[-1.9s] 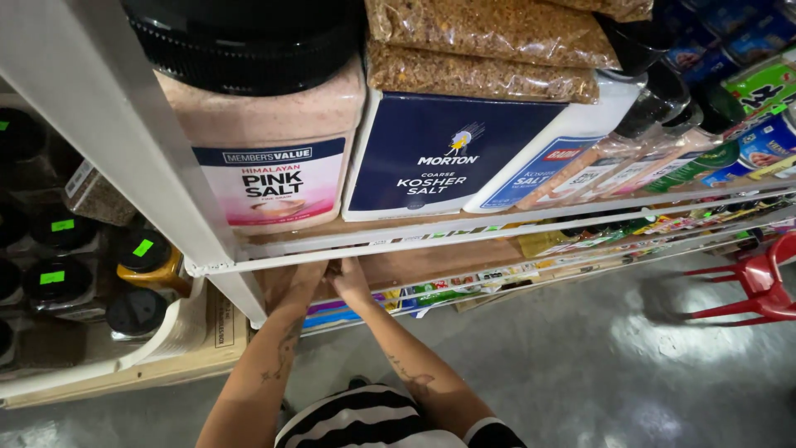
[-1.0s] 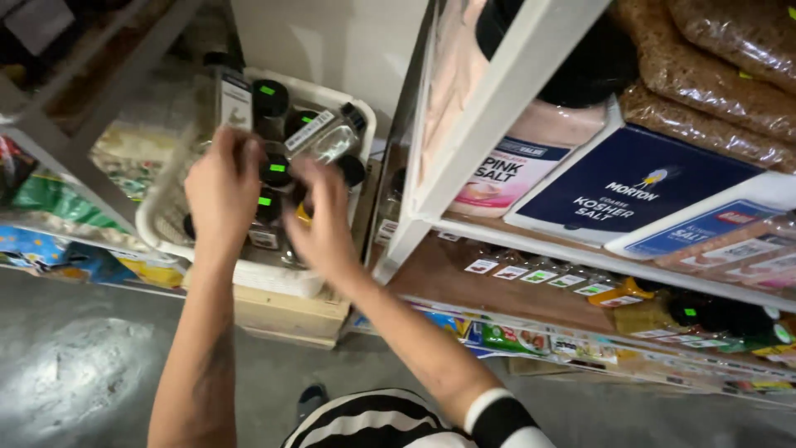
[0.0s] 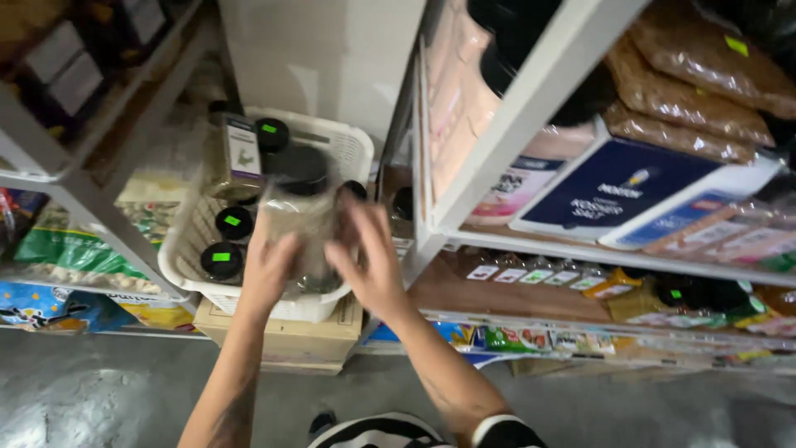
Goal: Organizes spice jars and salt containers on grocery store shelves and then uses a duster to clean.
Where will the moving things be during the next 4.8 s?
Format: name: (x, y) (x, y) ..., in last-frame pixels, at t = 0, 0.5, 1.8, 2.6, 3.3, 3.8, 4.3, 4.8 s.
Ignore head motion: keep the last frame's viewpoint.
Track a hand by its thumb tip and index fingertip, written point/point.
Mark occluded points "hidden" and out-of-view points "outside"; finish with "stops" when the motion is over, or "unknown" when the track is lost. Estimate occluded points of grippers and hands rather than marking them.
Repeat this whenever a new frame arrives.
clear spice jar with black lid and grey-brown seasoning: (296, 212) (466, 350) (471, 280) (469, 283) (471, 268) stops
large dried herb jar with white and navy label: (235, 152) (235, 152) (235, 152) (235, 152) (235, 152) (235, 152) (252, 142) (429, 371)
left hand: (301, 234)/(288, 192) (451, 366)/(453, 314) (450, 284)/(440, 267) (454, 284)/(446, 273) (454, 306)/(443, 300) (295, 212)/(290, 197) (249, 186)/(222, 162) (405, 388)/(402, 317)
right hand: (327, 247)/(355, 197) (437, 390)/(438, 342) (470, 312)/(482, 283) (469, 315)/(483, 280) (471, 320)/(475, 296) (326, 242)/(327, 202) (240, 166)/(253, 149) (426, 375)/(450, 333)

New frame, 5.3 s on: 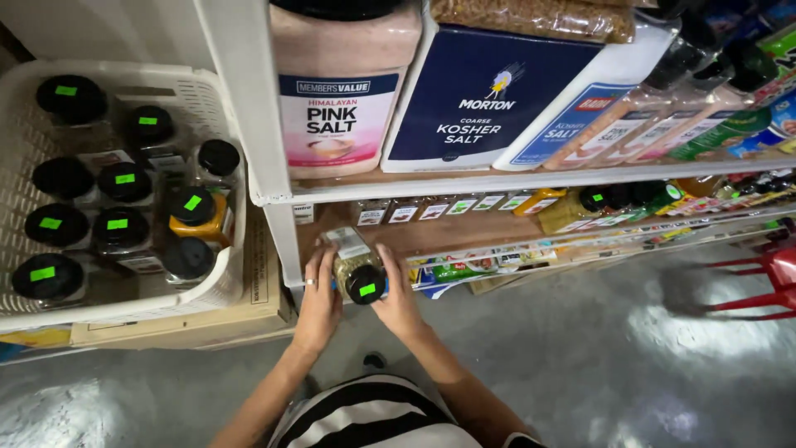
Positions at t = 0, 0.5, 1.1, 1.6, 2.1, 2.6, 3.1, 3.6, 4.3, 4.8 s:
large dried herb jar with white and navy label: (354, 264) (357, 215) (335, 196) (326, 195) hidden hidden hidden (333, 206) hidden hidden
large spice jar with black lid and green sticker: (82, 116) (82, 116) (82, 116) (82, 116) (82, 116) (87, 102) outside (365, 262) (299, 228) (304, 241)
left hand: (331, 291)/(332, 246) (344, 240)/(318, 204) (334, 209)/(317, 178) (341, 215)/(318, 181) (269, 307)/(287, 295) (128, 112)/(50, 75) outside (357, 303)/(354, 268) (255, 242)/(275, 232) (262, 235)/(268, 223)
right hand: (366, 287)/(379, 251) (363, 238)/(378, 206) (346, 156)/(351, 147) (346, 162)/(348, 143) (283, 263)/(285, 261) (174, 279)/(159, 259) (142, 313)/(141, 223) (349, 296)/(367, 247) (304, 257)/(319, 202) (321, 253)/(332, 206)

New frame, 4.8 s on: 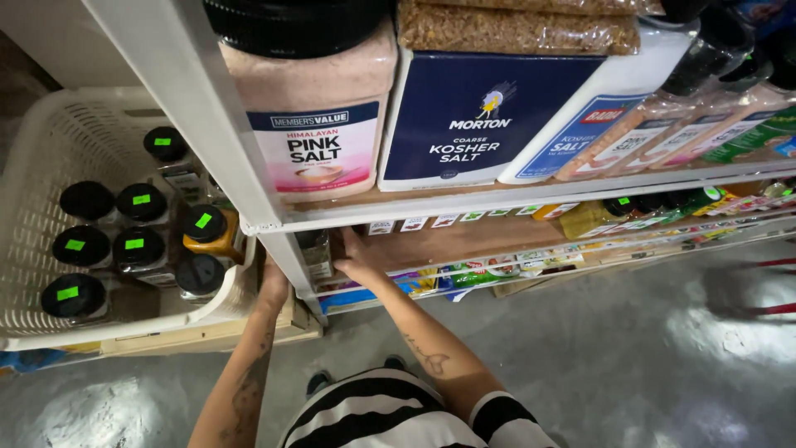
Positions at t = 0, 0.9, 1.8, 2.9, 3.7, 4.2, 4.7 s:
large spice jar with black lid and green sticker: (315, 251) (298, 238) stops
small dark spice jar with green sticker: (143, 258) (143, 258) (143, 258) (143, 258) (134, 248) (188, 347) (424, 262)
left hand: (276, 246)/(282, 233) (277, 298)/(273, 284) (361, 199)/(355, 178) (188, 283)/(186, 262) (98, 230)/(70, 180) (170, 401)/(127, 288) (420, 288)/(407, 231)
right hand: (333, 263)/(342, 216) (356, 264)/(355, 224) (384, 218)/(381, 194) (219, 302)/(205, 287) (131, 255)/(110, 208) (204, 383)/(176, 339) (418, 293)/(435, 248)

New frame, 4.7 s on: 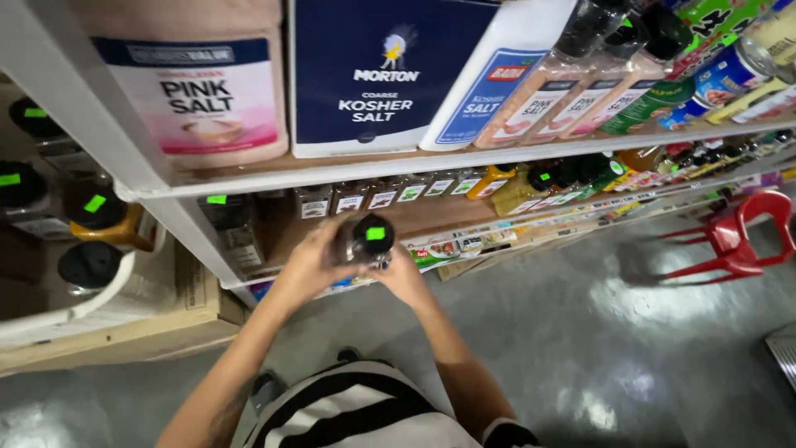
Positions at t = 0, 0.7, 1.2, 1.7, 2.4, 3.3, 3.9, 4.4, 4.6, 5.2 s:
small dark spice jar with green sticker: (362, 241) (351, 220) stops
small spice jar with black lid and green sticker: (25, 197) (25, 197) (25, 197) (25, 197) outside (298, 248) (306, 225) (310, 222) stops
left hand: (358, 267)/(342, 209) (337, 245)/(325, 222) (337, 242)/(322, 224) (184, 267)/(189, 261) (11, 187)/outside (312, 279)/(270, 229) (300, 251)/(272, 221) (314, 249)/(281, 217) (317, 248)/(287, 229) (313, 250)/(286, 223)
right hand: (358, 274)/(374, 229) (350, 247)/(363, 213) (351, 242)/(369, 212) (249, 293)/(239, 280) (2, 254)/outside (302, 272)/(309, 217) (315, 242)/(322, 203) (351, 240)/(372, 202) stops

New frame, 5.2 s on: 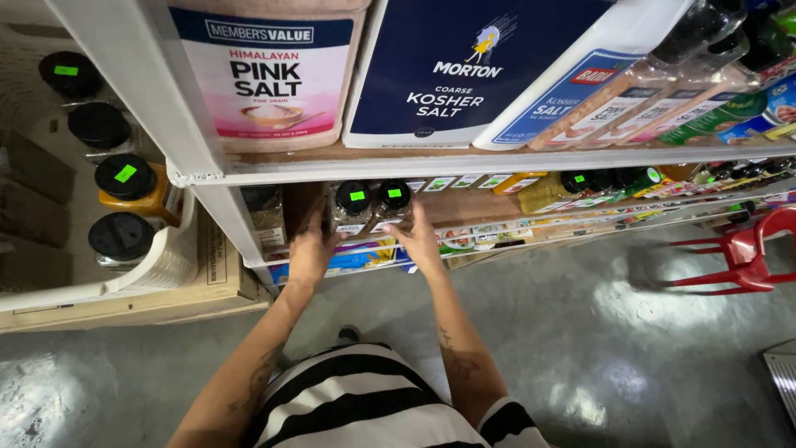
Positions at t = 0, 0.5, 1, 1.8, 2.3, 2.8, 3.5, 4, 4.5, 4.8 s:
small brown spice jar with green sticker: outside outside outside outside (3, 182) (185, 214) (447, 259) (433, 210) (425, 209) (424, 205)
left hand: (344, 235)/(319, 205) (334, 229)/(314, 192) (325, 208)/(318, 189) outside (35, 192)/outside unknown
right hand: (384, 226)/(407, 192) (410, 218)/(423, 183) (376, 192)/(391, 169) (74, 259)/(44, 221) (99, 251)/(93, 225) (209, 340)/(190, 324) (436, 296)/(454, 226) (424, 233)/(441, 200) (407, 231)/(429, 199) (405, 229)/(430, 206)

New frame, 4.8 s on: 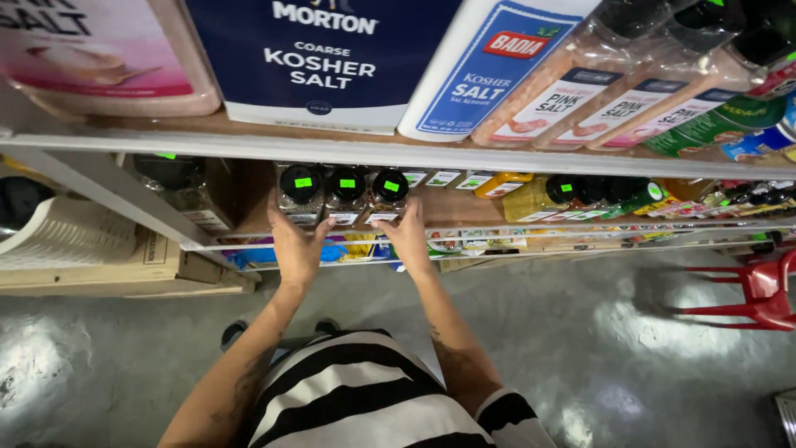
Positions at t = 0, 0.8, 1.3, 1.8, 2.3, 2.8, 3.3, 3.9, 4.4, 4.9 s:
left hand: (333, 220)/(273, 190) (263, 188)/(270, 174) (264, 186)/(270, 175) (267, 186)/(270, 170) (267, 200)/(265, 178) (295, 210)/(259, 173) (314, 217)/(264, 173) (279, 243)/(254, 219) outside outside
right hand: (372, 221)/(401, 199) (373, 225)/(400, 191) (371, 221)/(397, 189) (369, 223)/(397, 190) (372, 226)/(398, 192) (405, 220)/(419, 190) (329, 197)/(347, 158) (306, 226)/(306, 212) outside outside

